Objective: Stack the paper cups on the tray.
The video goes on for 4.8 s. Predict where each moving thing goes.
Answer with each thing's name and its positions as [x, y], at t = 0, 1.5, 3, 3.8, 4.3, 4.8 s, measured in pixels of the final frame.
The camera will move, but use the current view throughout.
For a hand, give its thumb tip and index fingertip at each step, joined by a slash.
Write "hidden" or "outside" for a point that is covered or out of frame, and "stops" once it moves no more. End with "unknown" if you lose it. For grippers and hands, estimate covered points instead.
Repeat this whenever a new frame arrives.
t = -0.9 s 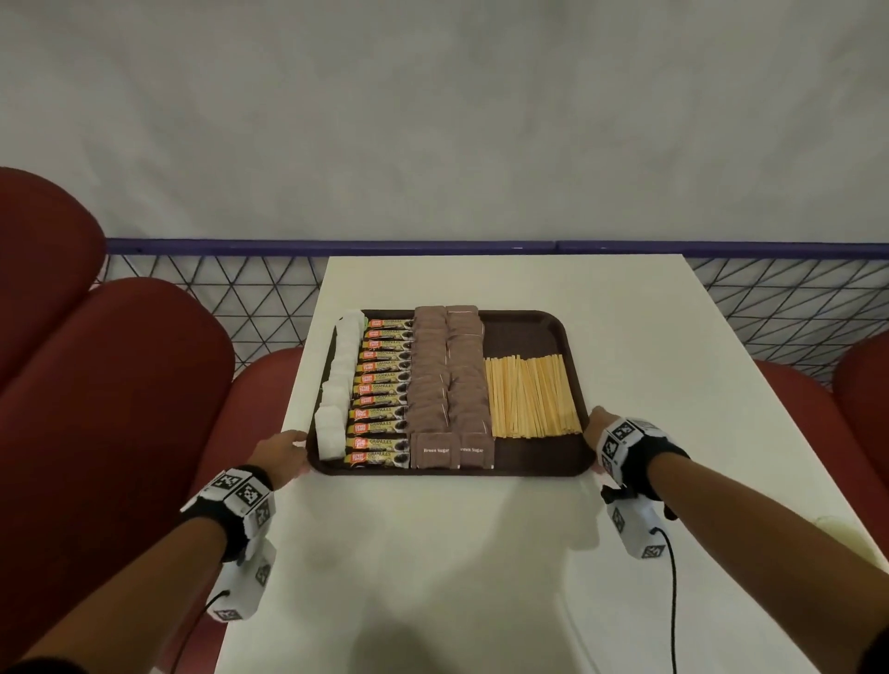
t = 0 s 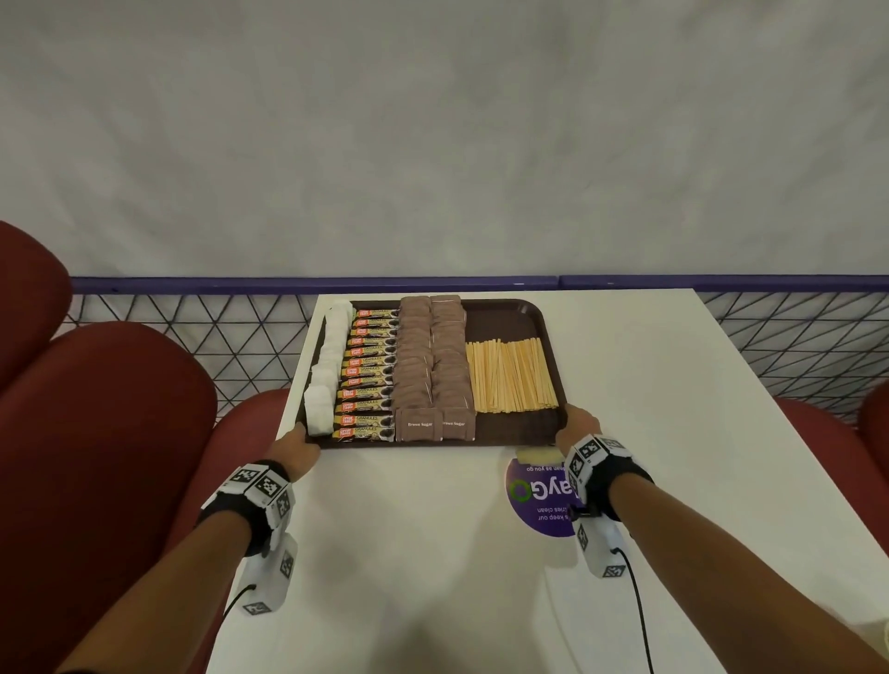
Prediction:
small stack of paper cups: hidden outside [685, 389] [585, 334] stops
paper cup: hidden outside [623, 405] [600, 394] [597, 385] [595, 382]
left hand: [309, 454]/[305, 448] outside/[788, 664] [637, 431]/[606, 402] [617, 413]/[582, 380] [610, 400]/[584, 368] [609, 398]/[581, 368]
right hand: [567, 431]/[564, 421] [866, 631]/[849, 572] [672, 411]/[669, 367] [575, 354]/[580, 307] stops

